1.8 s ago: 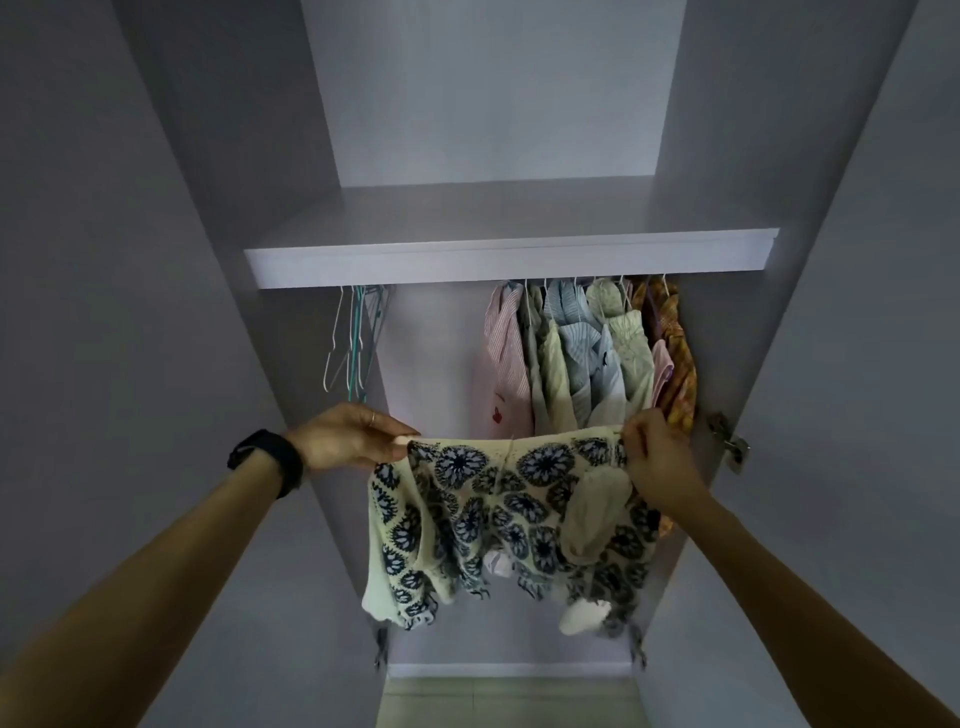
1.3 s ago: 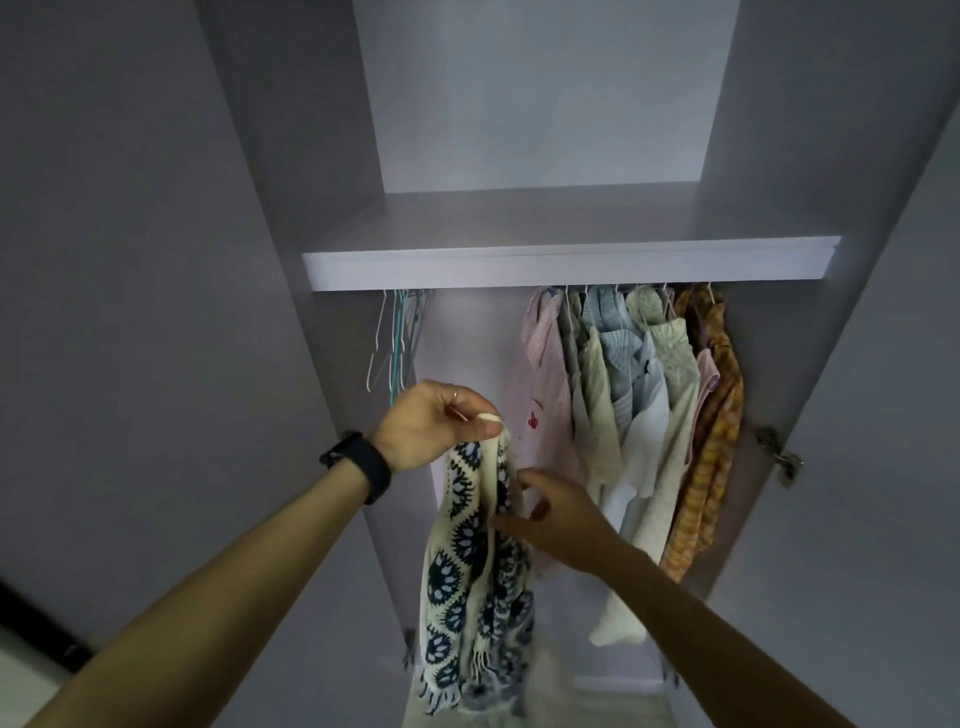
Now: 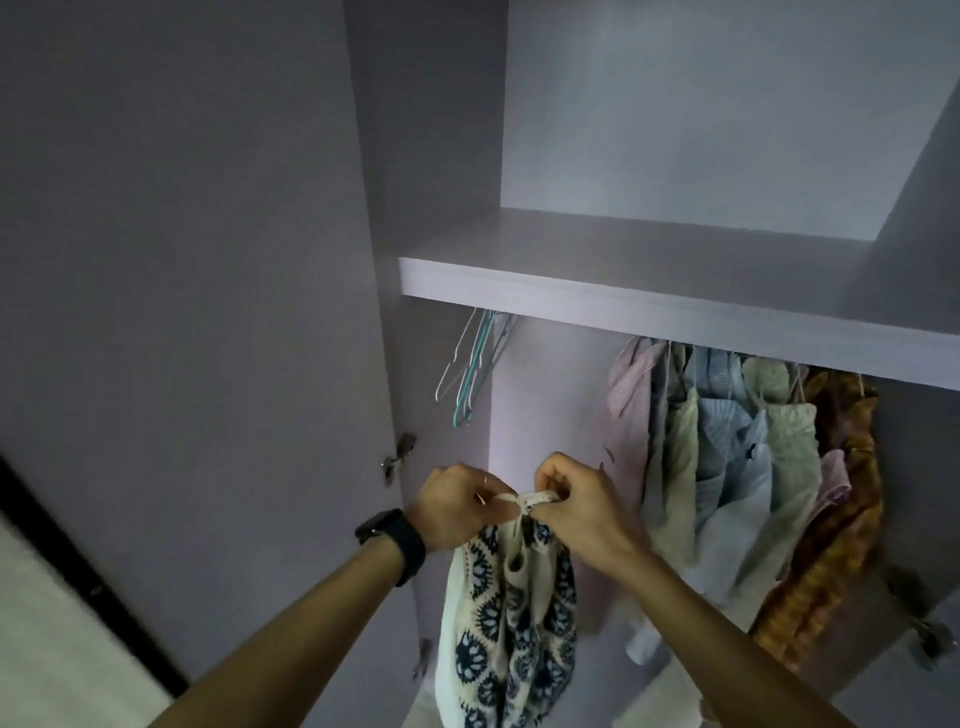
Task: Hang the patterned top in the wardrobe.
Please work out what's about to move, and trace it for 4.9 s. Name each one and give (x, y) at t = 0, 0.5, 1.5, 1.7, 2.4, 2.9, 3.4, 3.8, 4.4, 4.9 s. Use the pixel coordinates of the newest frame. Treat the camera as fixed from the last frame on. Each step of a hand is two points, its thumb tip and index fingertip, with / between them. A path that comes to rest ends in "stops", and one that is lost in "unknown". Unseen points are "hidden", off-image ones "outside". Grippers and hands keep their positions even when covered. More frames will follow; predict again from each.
cream and navy patterned top: (510, 615) (490, 618) (379, 511) (377, 508) (410, 600) outside outside outside outside outside
white wire hanger: hidden hidden (483, 357) (503, 343) (532, 490) (495, 588) (490, 704) (495, 657) (561, 694) (574, 637)
left hand: (516, 506)/(517, 500) (477, 498)/(476, 506) (377, 427)/(389, 389) (376, 432)/(388, 395) (438, 492)/(436, 493) (451, 620)/(461, 636) (431, 711)/(461, 711) (472, 665)/(477, 645) (460, 619)/(453, 644) (439, 636)/(440, 600)
right hand: (530, 506)/(540, 501) (503, 516)/(528, 514) (476, 381)/(477, 395) (503, 354)/(504, 373) (581, 579)/(601, 655) outside (512, 726)/(510, 723) (532, 679)/(549, 691) (520, 681)/(513, 671) (558, 671)/(594, 727)

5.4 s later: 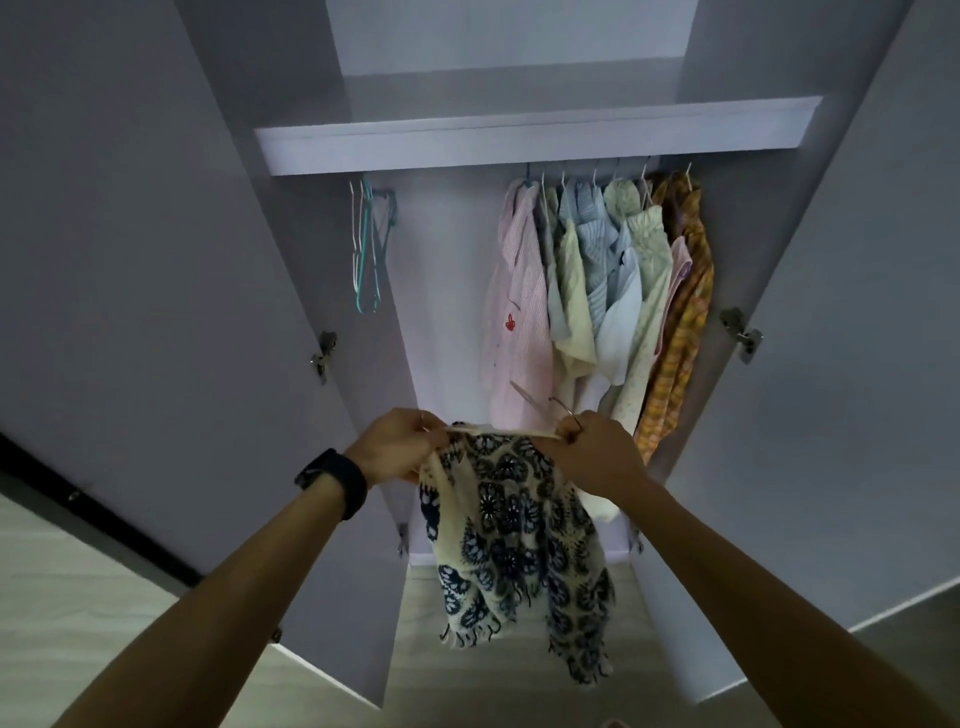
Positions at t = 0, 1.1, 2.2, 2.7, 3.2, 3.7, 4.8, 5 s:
cream and navy patterned top: (510, 533) (513, 493) (485, 425) (436, 438) (486, 431) (527, 417) (485, 426) (481, 423)
white wire hanger: (540, 408) (588, 432) (551, 293) (497, 281) (482, 316) (521, 328) (497, 336) (502, 323)
left hand: (447, 431)/(451, 441) (543, 406)/(536, 398) (486, 282)/(495, 278) (430, 271)/(437, 271) (416, 297)/(423, 294) (458, 304)/(464, 301) (436, 310)/(438, 308) (447, 315)/(453, 311)
right hand: (533, 436)/(578, 456) (564, 413)/(561, 424) (535, 401)/(539, 359) (475, 402)/(463, 385) (612, 359)/(601, 360) (625, 289)/(624, 289) (551, 420)/(528, 426) (586, 324)/(580, 300)

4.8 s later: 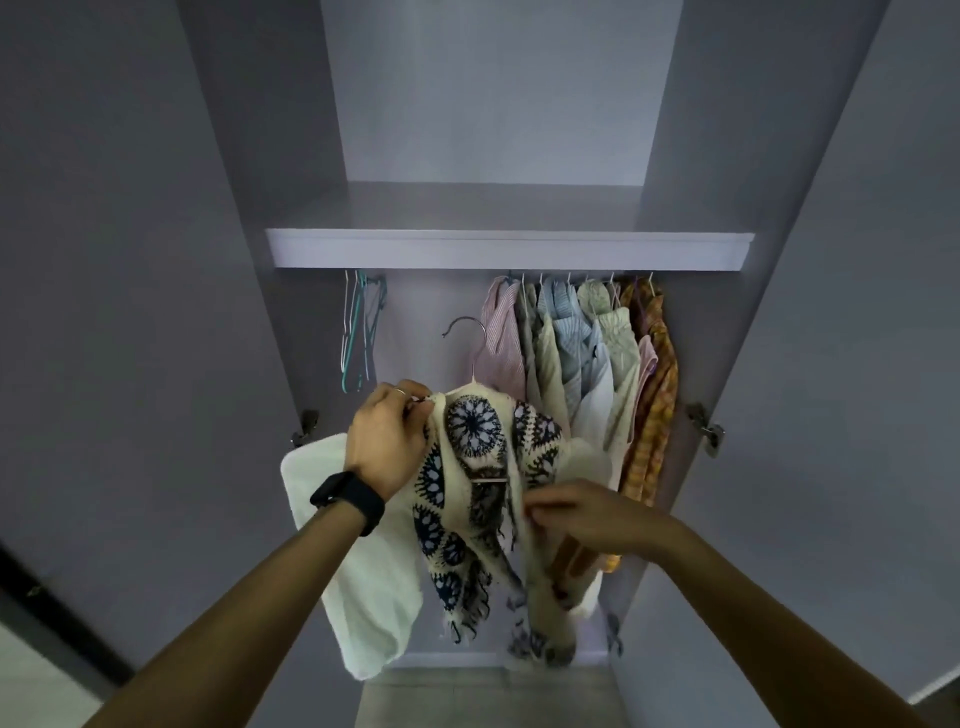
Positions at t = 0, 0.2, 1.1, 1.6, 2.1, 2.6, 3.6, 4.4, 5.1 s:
cream and navy patterned top: (465, 518) (462, 515) (457, 539) (480, 535) (467, 527) (444, 521) (445, 546) (454, 543) (452, 452)
white wire hanger: (480, 428) (485, 417) (463, 422) (478, 430) (469, 429) (451, 432) (456, 461) (456, 449) (445, 349)
left hand: (424, 401)/(425, 399) (434, 407)/(439, 404) (462, 391)/(460, 404) (470, 395)/(465, 404) (462, 390)/(448, 406) (447, 397)/(443, 414) (459, 404)/(467, 402) (466, 388)/(470, 380) (378, 318)/(368, 261)
right hand: (530, 514)/(507, 519) (563, 422)/(557, 399) (491, 413)/(497, 432) (506, 402)/(505, 417) (530, 388)/(526, 401) (495, 422)/(497, 433) (505, 448)/(526, 474) (497, 458)/(504, 460) (472, 385)/(477, 396)

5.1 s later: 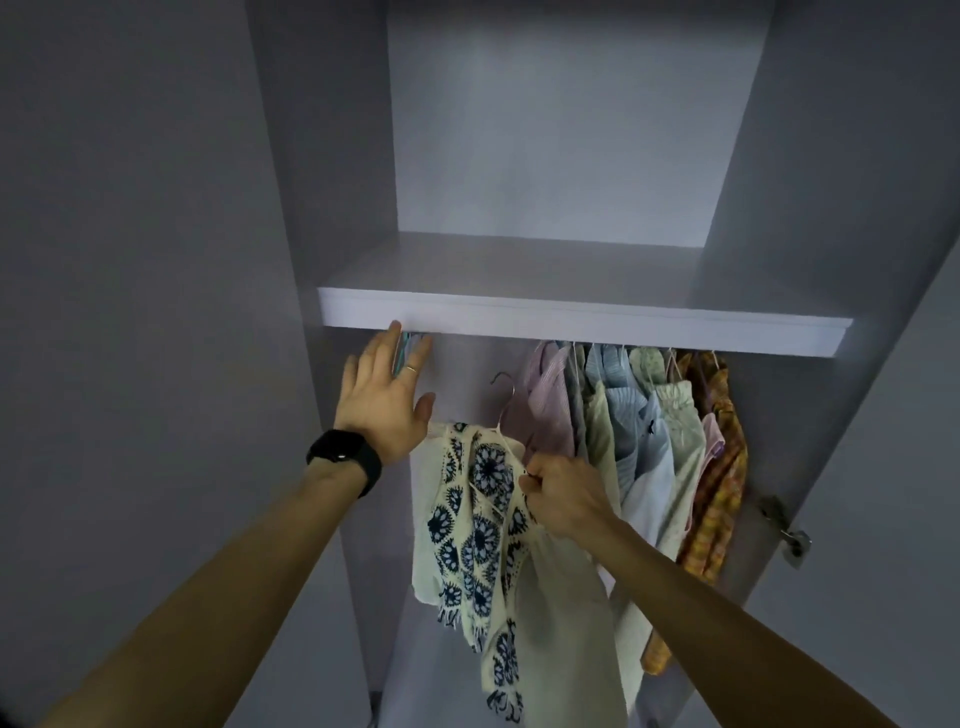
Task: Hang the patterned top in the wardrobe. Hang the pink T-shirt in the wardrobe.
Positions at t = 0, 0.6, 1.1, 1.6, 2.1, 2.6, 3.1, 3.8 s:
cream and navy patterned top: (502, 555) (493, 483) (502, 440) (505, 437) (553, 447) stops
white wire hanger: (499, 432) (509, 395) (527, 345) (531, 346) (552, 344) hidden hidden hidden
left hand: (429, 393)/(423, 331) (455, 357)/(448, 317) (458, 353)/(448, 315) (453, 356)/(445, 316) (477, 375)/(464, 333) (631, 564)/(628, 524) outside unknown
right hand: (525, 472)/(529, 484) (516, 424)/(517, 435) (526, 365)/(531, 370) (517, 376)/(545, 354) (563, 423)/(562, 409) (702, 594)/(699, 573) outside unknown

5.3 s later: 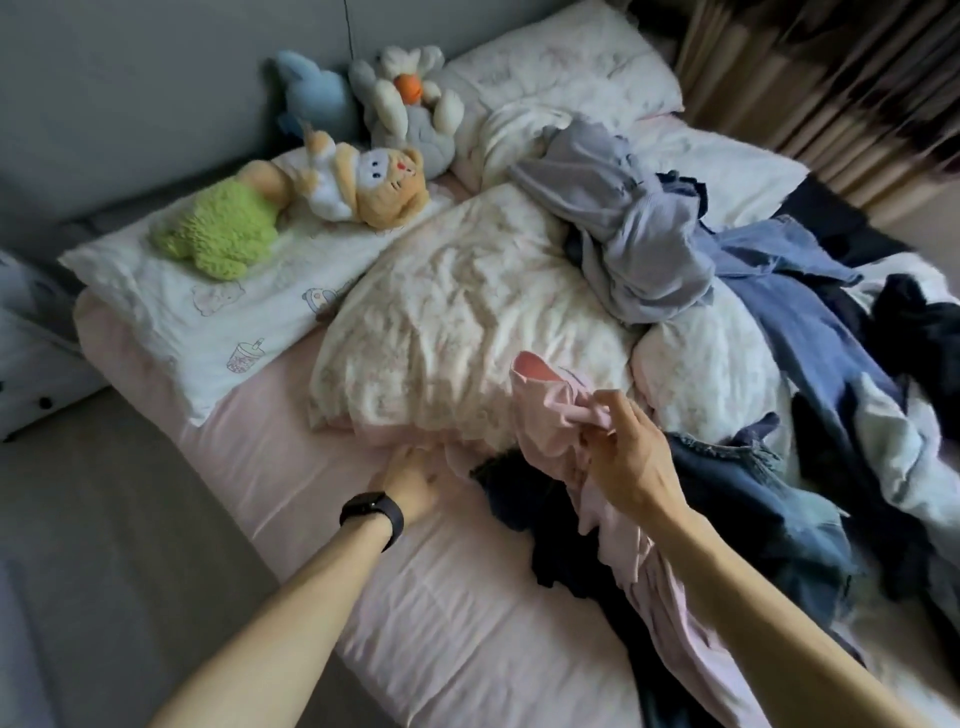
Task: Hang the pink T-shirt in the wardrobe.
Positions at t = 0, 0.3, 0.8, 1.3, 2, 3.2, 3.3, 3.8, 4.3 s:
pink T-shirt: (607, 518) (706, 642) hidden hidden hidden hidden hidden hidden hidden
left hand: (437, 471)/(429, 440) (587, 547)/(562, 425) unknown
right hand: (591, 432)/(584, 407) (736, 591)/(746, 568) unknown

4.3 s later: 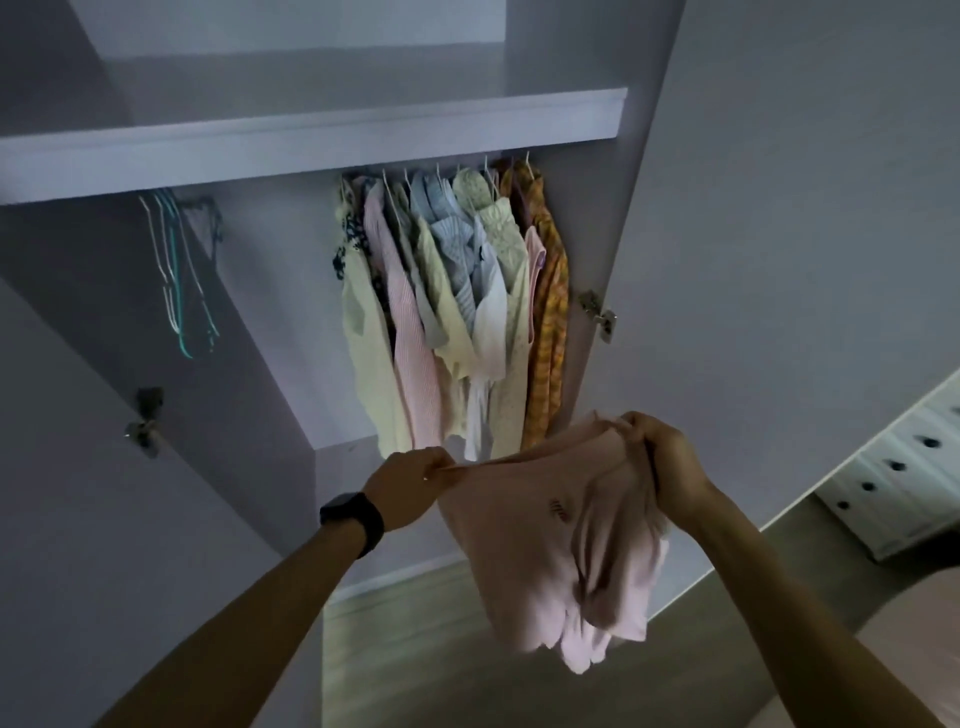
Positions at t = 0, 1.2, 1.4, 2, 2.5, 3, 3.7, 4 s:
pink T-shirt: (562, 533) (333, 405) (318, 403) (344, 366) (334, 361) (327, 405) (340, 399) (369, 377)
left hand: (462, 467)/(454, 482) (189, 250)/(172, 275) (181, 257)/(172, 282) (149, 205)/(165, 232) (112, 201)/(110, 237) (104, 266)/(112, 281) (246, 298)/(234, 263) (313, 252)/(283, 263)
right hand: (620, 435)/(614, 445) (393, 287)/(430, 258) (424, 242)/(437, 263) (421, 204)/(420, 220) (417, 174)/(415, 193) (384, 261)/(390, 268) (305, 250)/(290, 248) (310, 214)/(293, 197)

